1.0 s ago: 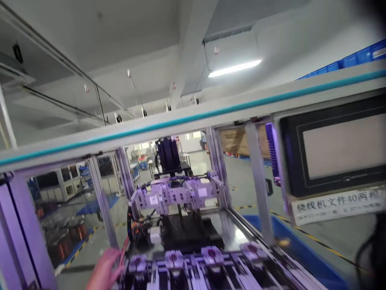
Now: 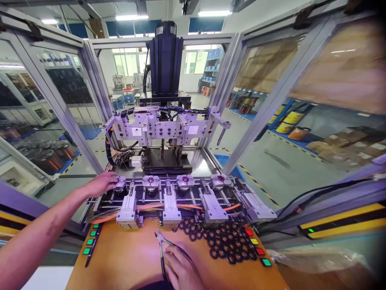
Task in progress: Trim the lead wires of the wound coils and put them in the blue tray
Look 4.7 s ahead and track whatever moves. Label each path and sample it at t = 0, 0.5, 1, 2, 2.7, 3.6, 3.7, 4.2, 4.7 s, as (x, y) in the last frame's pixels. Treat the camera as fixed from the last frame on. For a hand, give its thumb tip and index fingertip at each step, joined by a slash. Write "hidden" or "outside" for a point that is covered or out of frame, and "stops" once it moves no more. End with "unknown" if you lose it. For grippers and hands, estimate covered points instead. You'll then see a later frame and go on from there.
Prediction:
ring-shaped copper-wound coil: (119, 180) (117, 180) (137, 217) (131, 252) (135, 252) (132, 259) (135, 261) (143, 251) (141, 252)
black-handled wire cutters: (164, 248) (163, 247) (168, 248) (167, 281) stops
left hand: (116, 186)/(120, 180) (119, 186)/(122, 179) (132, 228)/(136, 218) (132, 263)/(120, 233) (129, 260)/(125, 234) (127, 264)/(127, 240) (129, 267)/(129, 241) (133, 265)/(134, 262) (131, 247)/(132, 259)
right hand: (171, 267)/(160, 256) (169, 267)/(161, 262) (156, 255)/(159, 238) (147, 268)/(144, 244) (165, 259)/(164, 243) (147, 265)/(150, 252) (142, 278)/(139, 259) (135, 268)/(138, 251) (139, 262)/(139, 251)

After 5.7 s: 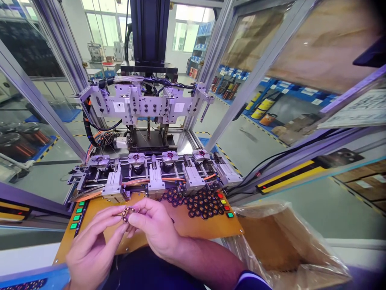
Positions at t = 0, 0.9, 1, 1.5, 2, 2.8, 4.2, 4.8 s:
ring-shaped copper-wound coil: (128, 215) (126, 226) (126, 227) (128, 224) (127, 218) (127, 224) (122, 228) (125, 233)
left hand: (124, 227)/(123, 219) (118, 238)/(116, 222) (118, 239)/(116, 222) (119, 237)/(116, 218) (127, 229)/(120, 216) (124, 231)/(128, 221) (121, 232)/(121, 223) (121, 239)/(124, 232)
right hand: (128, 218)/(130, 214) (125, 221)/(129, 222) (124, 222)/(129, 223) (126, 219)/(131, 221) (127, 212)/(130, 215) (125, 220)/(129, 218) (127, 228)/(122, 222) (128, 235)/(121, 230)

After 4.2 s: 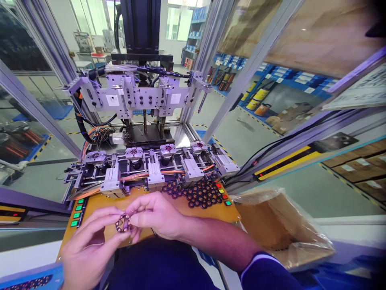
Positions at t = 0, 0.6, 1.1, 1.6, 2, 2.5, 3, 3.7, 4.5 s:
ring-shaped copper-wound coil: (123, 224) (126, 228) (124, 228) (125, 226) (124, 226) (125, 228) (125, 229) (131, 227) (133, 232)
left hand: (122, 228)/(122, 219) (123, 234)/(125, 227) (119, 231)/(122, 227) (119, 232)/(122, 225) (120, 234)/(119, 226) (120, 234)/(122, 226) (120, 236)/(122, 226) (124, 238)/(132, 228) (128, 242)/(133, 231)
right hand: (128, 223)/(123, 218) (129, 230)/(122, 226) (125, 225)/(116, 219) (131, 222)/(121, 222) (130, 225)/(121, 223) (131, 225)/(123, 224) (129, 225)/(127, 237) (138, 225)/(141, 234) (142, 230)/(141, 239)

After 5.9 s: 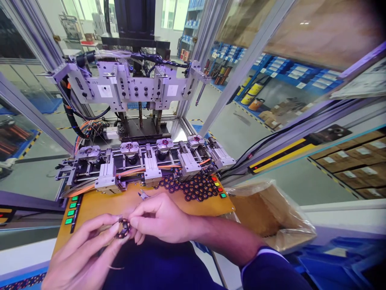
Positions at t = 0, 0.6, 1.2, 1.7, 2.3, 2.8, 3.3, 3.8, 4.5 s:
ring-shaped copper-wound coil: (122, 228) (120, 232) (121, 234) (126, 235) (126, 239) (125, 236) (122, 236) (121, 233) (119, 234)
left hand: (118, 235)/(123, 228) (116, 239)/(120, 233) (116, 239)/(121, 233) (121, 242)/(127, 234) (122, 247)/(128, 237) (121, 244)/(125, 236) (119, 244)/(122, 235) (118, 241)/(121, 231) (116, 242)/(118, 233)
right hand: (127, 225)/(129, 232) (123, 229)/(126, 236) (124, 231)/(129, 239) (135, 230)/(138, 241) (136, 236)/(137, 243) (133, 235)/(132, 242) (132, 232)/(134, 243) (129, 230)/(129, 241) (125, 231)/(126, 240)

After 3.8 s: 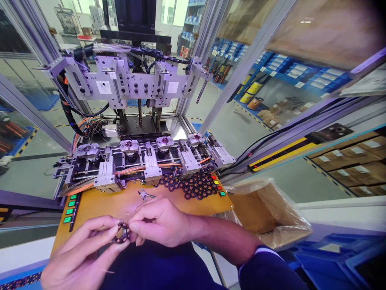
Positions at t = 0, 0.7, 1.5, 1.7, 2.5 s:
ring-shaped copper-wound coil: (121, 233) (120, 234) (119, 239) stops
left hand: (118, 241)/(122, 231) (116, 241)/(118, 233) (116, 244)/(119, 237) (117, 246)/(119, 239) (115, 247)/(118, 240)
right hand: (129, 230)/(130, 240) (126, 232)/(126, 240) (130, 238)/(123, 236) (130, 241)/(123, 237) (128, 241)/(122, 242)

